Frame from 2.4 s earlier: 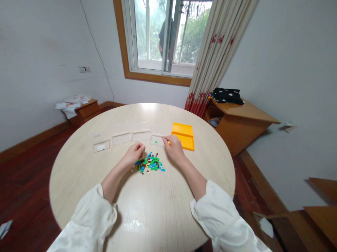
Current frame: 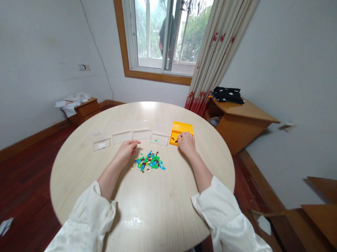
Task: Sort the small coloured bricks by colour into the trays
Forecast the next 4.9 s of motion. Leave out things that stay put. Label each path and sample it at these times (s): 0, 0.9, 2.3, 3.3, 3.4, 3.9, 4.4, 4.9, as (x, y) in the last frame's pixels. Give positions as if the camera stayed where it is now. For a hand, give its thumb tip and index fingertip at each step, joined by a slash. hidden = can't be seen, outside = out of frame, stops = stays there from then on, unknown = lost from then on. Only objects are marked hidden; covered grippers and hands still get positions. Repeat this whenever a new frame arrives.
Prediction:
small blue brick: hidden hidden hidden hidden hidden (152, 141) (148, 140) (143, 139)
small brown brick: hidden hidden hidden hidden hidden hidden (137, 142) (146, 143)
left hand: (138, 146)/(140, 143) (136, 150)/(140, 149) (141, 151)/(142, 151) (133, 143)/(136, 144) (132, 145)/(135, 146) (134, 138)/(137, 140) (140, 144)/(141, 139) (144, 145)/(146, 142)
right hand: (180, 136)/(179, 138) (150, 155)/(147, 155) (154, 147)/(151, 148) (158, 146)/(154, 144) (158, 146)/(155, 146) (153, 142)/(149, 139) (156, 145)/(148, 137) (150, 145)/(145, 143)

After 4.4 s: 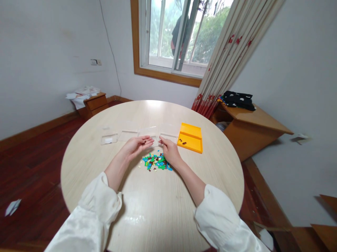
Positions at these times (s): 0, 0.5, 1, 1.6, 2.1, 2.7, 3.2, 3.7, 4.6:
small brown brick: (145, 140) (155, 142) (173, 139) (191, 136) (183, 136) (185, 141) stops
long dark brown brick: hidden hidden hidden hidden hidden (157, 148) (188, 137) (193, 138) (191, 139)
left hand: (148, 142)/(150, 138) (152, 144)/(155, 141) (157, 147)/(161, 143) (147, 138)/(152, 141) (151, 141)/(151, 140) (161, 144)/(153, 143) (155, 148)/(159, 149) (153, 154)/(158, 157) (154, 157)/(156, 160)
right hand: (163, 144)/(156, 136) (158, 145)/(153, 142) (156, 146)/(153, 146) (192, 137)/(190, 135) (184, 137)/(181, 134) (157, 148)/(154, 147) (187, 136)/(185, 136) (191, 138)/(189, 136) (189, 139)/(187, 135)

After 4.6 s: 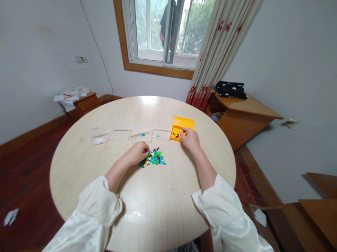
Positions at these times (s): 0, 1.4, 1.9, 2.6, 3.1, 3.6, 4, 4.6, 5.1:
long dark brown brick: (184, 132) hidden (184, 139) stops
small light blue brick: hidden (155, 234) (155, 234) hidden hidden (150, 143) stops
left hand: (147, 153)/(150, 156) (139, 134)/(137, 136) (138, 135)/(137, 136) (138, 135)/(136, 136) (140, 136)/(138, 138) (152, 141)/(149, 148) stops
right hand: (181, 132)/(180, 129) (169, 135)/(166, 132) (152, 165)/(154, 163) (154, 240)/(154, 224) (140, 198)/(144, 196) (152, 142)/(151, 145) stops

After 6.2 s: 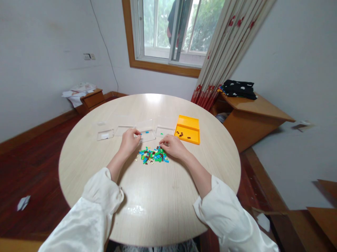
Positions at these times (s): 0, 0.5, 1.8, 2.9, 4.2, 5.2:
left hand: (140, 136)/(141, 136) (140, 136)/(141, 138) (139, 131)/(138, 138) (155, 141)/(157, 141) (152, 139)/(152, 140) (139, 134)/(140, 136)
right hand: (161, 145)/(159, 145) (160, 149)/(158, 150) (160, 149)/(157, 150) (157, 143)/(158, 142) (161, 139)/(156, 136) (158, 146)/(154, 146)

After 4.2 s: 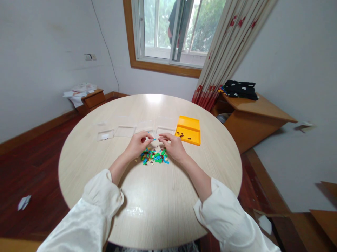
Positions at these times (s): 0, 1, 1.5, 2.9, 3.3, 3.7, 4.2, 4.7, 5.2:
tiny dark brown brick: hidden hidden hidden hidden (161, 138) (163, 135) (180, 125) (188, 128) (189, 137)
left hand: (152, 139)/(153, 141) (139, 135)/(141, 136) (139, 135)/(140, 135) (138, 134)/(141, 134) (138, 134)/(141, 133) (138, 134)/(141, 133) (141, 134)/(144, 133) stops
right hand: (161, 140)/(157, 136) (158, 147)/(155, 147) (159, 146)/(155, 147) (158, 147)/(157, 149) (160, 138)/(160, 136) (162, 136)/(163, 132) (180, 125)/(179, 123) (188, 127)/(187, 127) (189, 129)/(186, 128)

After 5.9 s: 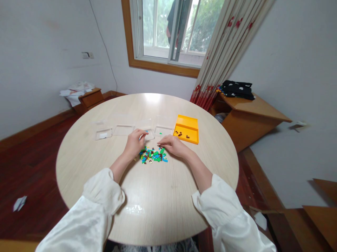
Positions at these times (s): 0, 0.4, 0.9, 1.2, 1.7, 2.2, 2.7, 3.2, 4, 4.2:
small reddish brown brick: (160, 146) (160, 146) (158, 140) (158, 140) (158, 140) (156, 139) (157, 139) (157, 139) (171, 131) (182, 131)
left hand: (145, 135)/(149, 135) (147, 137)/(151, 137) (155, 143)/(158, 141) (155, 142)/(157, 141) (154, 140)/(156, 141) (155, 141)/(155, 142) (155, 140)/(154, 143) (156, 141)/(156, 142) (154, 140)/(156, 141) (153, 141)/(155, 143)
right hand: (161, 146)/(156, 146) (162, 146)/(159, 148) (156, 141)/(159, 139) (156, 140)/(159, 139) (157, 139)/(159, 139) (155, 139)/(155, 140) (157, 137)/(156, 142) (155, 139)/(155, 144) (170, 130)/(171, 132) (182, 131)/(181, 131)

